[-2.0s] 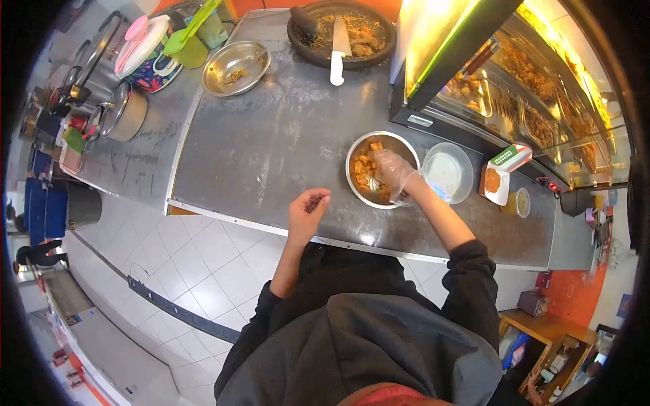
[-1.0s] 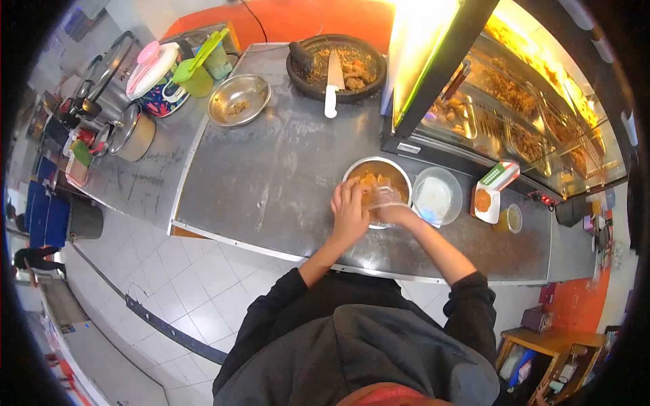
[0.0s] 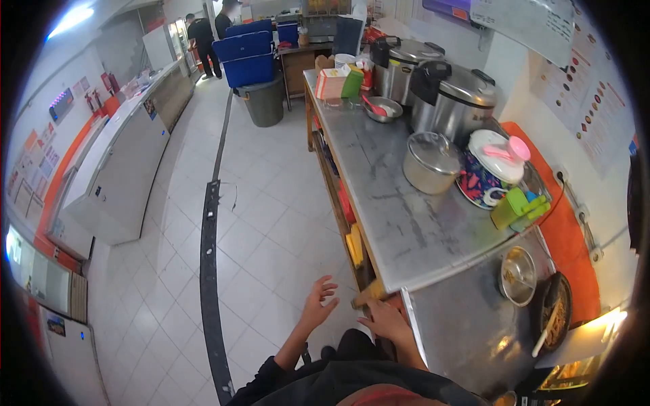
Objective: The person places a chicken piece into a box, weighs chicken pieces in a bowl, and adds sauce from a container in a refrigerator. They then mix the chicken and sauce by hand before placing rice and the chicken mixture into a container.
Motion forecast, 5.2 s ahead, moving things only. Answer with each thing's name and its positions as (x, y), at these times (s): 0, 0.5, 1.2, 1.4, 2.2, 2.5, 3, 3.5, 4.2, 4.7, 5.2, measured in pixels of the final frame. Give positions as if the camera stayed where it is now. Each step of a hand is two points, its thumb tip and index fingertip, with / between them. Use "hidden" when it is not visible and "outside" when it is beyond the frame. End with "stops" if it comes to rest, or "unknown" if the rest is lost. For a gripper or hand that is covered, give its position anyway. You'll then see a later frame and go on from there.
bunch of clear plastic gloves: hidden (349, 44) (363, 56) (362, 54) (337, 31) (328, 38) (318, 34) (327, 63) (330, 39) (329, 62) (326, 62)
crumpled clear plastic glove: hidden hidden hidden hidden (364, 60) (363, 61) (322, 55) (333, 48) (349, 39) hidden hidden
left hand: (338, 298)/(331, 278) (333, 150)/(335, 137) (366, 63)/(370, 62) (368, 61)/(373, 60) (331, 39)/(336, 37) (319, 44)/(323, 42) (314, 37)/(315, 34) (329, 66)/(330, 67) (332, 39)/(336, 34) (326, 62)/(333, 56) (362, 54)/(365, 55)
right hand: (361, 319)/(368, 294) (354, 151)/(361, 140) (342, 63)/(347, 59) (347, 62)/(353, 58) (363, 61)/(366, 60) (365, 59)/(366, 59) (325, 58)/(330, 54) (360, 54)/(362, 55) (353, 40)/(354, 39) (354, 62)/(359, 58) (360, 65)/(364, 62)

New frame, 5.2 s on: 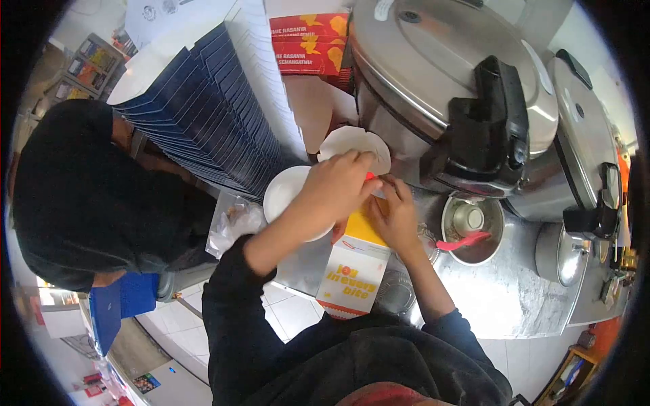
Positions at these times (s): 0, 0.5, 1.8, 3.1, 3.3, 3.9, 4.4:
red paper takeout box: (354, 158) (357, 158) (479, 299) stops
steel rice cooker lid with black handle: (453, 69) (453, 69) (458, 62) (493, 42) (501, 38) (480, 82) (480, 82)
pink-printed rice wrapper: hidden hidden hidden hidden (580, 222) (480, 327) (487, 314)
left hand: (373, 180)/(364, 166) (363, 166)/(365, 165) (513, 170)/(515, 92) unknown
right hand: (374, 201)/(377, 184) (379, 185)/(377, 179) (451, 261)/(477, 226) unknown

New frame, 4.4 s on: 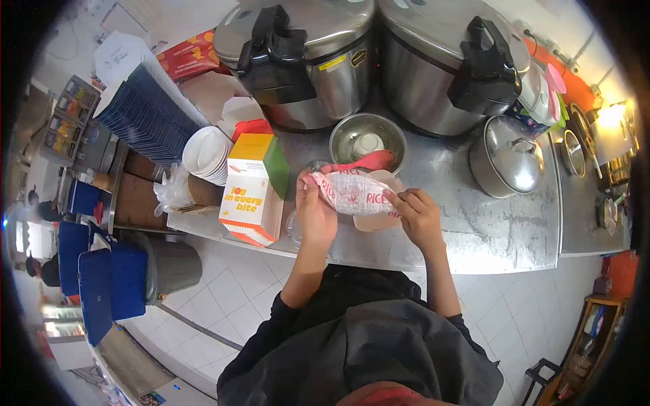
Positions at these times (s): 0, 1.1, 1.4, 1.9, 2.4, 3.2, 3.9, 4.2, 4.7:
red paper takeout box: (378, 208) (382, 208) (376, 215) (380, 214) (385, 216) (452, 213) (488, 201) stops
pink-printed rice wrapper: (353, 193) (387, 198) (388, 213) (386, 207) (395, 211) (406, 158) (405, 204) (405, 208) (412, 201)
portion of red rice: hidden hidden hidden hidden hidden (443, 209) (483, 204) stops
left hand: (306, 177)/(315, 173) (383, 193)/(383, 193) (380, 208)/(380, 206) (383, 221)/(396, 210) (390, 214)/(403, 215) (340, 152)/(348, 142) (399, 204)/(391, 181) (401, 206)/(405, 187) (411, 225)/(415, 202)
right hand: (397, 214)/(388, 194) (370, 243)/(405, 199) (373, 246)/(398, 198) (384, 240)/(412, 189) (392, 238)/(414, 183) (446, 239)/(482, 201) (409, 209)/(412, 200) (403, 211)/(414, 193) (400, 222)/(422, 198)

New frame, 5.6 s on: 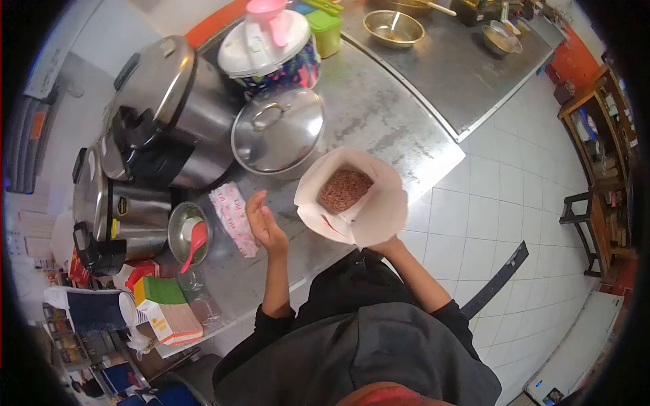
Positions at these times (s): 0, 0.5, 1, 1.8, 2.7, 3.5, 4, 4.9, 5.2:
red paper takeout box: (351, 198) (451, 163) (448, 144) (434, 115) (413, 108) (399, 100) (475, 114) (532, 71) (485, 84)
portion of red rice: (344, 189) (448, 160) (449, 147) (426, 129) (424, 129) (415, 115) (460, 115) (516, 73) (473, 92)
left hand: (266, 206)/(260, 194) (376, 146)/(390, 136) (389, 79)/(374, 60) (413, 56)/(416, 5) (413, 67)/(412, 56) (355, 78)/(360, 83) (411, 98)/(415, 101) (497, 52)/(497, 57) (467, 78)/(468, 80)
right hand: (341, 228)/(382, 180) (469, 147)/(454, 136) (471, 138)/(462, 121) (423, 136)/(455, 106) (404, 155)/(440, 101) (403, 129)/(425, 86) (485, 112)/(485, 95) (538, 66)/(533, 57) (486, 105)/(481, 92)

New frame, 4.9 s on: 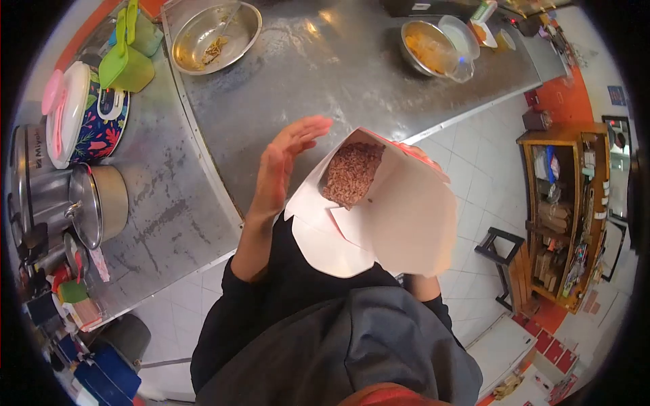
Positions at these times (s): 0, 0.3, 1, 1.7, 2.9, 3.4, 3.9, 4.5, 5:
red paper takeout box: (372, 203) (349, 130) (377, 101) (361, 58) (361, 58) (361, 58) (361, 58) (351, 34) (362, 19)
portion of red rice: (351, 174) (331, 133) (365, 106) (352, 81) (352, 81) (352, 81) (352, 81) (357, 75) (361, 70)
left hand: (282, 142)/(318, 128) (302, 124)/(321, 116) (350, 108)/(344, 97) (349, 59)/(330, 46) (482, 55)/(476, 42) (477, 55)/(475, 47) (374, 101)/(338, 104) (309, 26)/(318, 1) (331, 14)/outside
right hand: (420, 180)/(420, 153) (342, 159)/(346, 133) (372, 117)/(384, 67) (465, 82)/(461, 79) (451, 55)/(441, 43) (425, 56)/(415, 37) (423, 62)/(405, 40) (424, 65)/(406, 44) (424, 64)/(405, 46)

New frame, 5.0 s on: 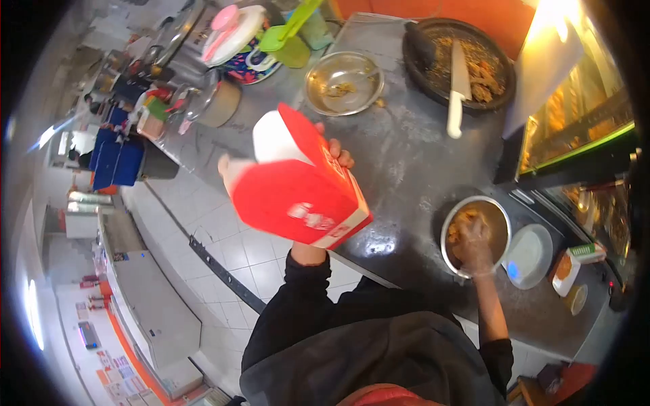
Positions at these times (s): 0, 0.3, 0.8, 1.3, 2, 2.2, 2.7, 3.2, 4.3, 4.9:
red paper takeout box: (297, 181) (395, 197) (415, 214) (398, 209) (407, 209) (408, 205) (411, 205) (410, 203) (381, 185) (572, 328)
portion of red rice: (395, 203) (396, 202) (410, 213) (400, 212) hidden hidden hidden hidden hidden hidden
sauced chicken pieces: (464, 233) (462, 228) (493, 220) (419, 204) (403, 215) (406, 209) (410, 205) (410, 203) (386, 187) (562, 325)
steel mixing bowl: (475, 236) (475, 236) (475, 236) (475, 236) (475, 236) (475, 236) (475, 236) (461, 233) (461, 235) (467, 233)
left hand: (288, 163)/(330, 130) (395, 224)/(367, 185) (423, 233)/(383, 208) (419, 234)/(379, 204) (421, 235)/(380, 202) (419, 231)/(381, 201) (415, 230)/(384, 201) (416, 234)/(387, 203) (397, 209)/(377, 183) (546, 346)/(575, 297)
right hand: (461, 247)/(462, 219) (460, 240)/(462, 222) (504, 215)/(496, 197) (411, 231)/(416, 207) (406, 221)/(404, 206) (417, 205)/(411, 200) (476, 236)/(482, 206) (435, 236)/(439, 222) (454, 244)/(456, 228) (479, 284)/(482, 272)

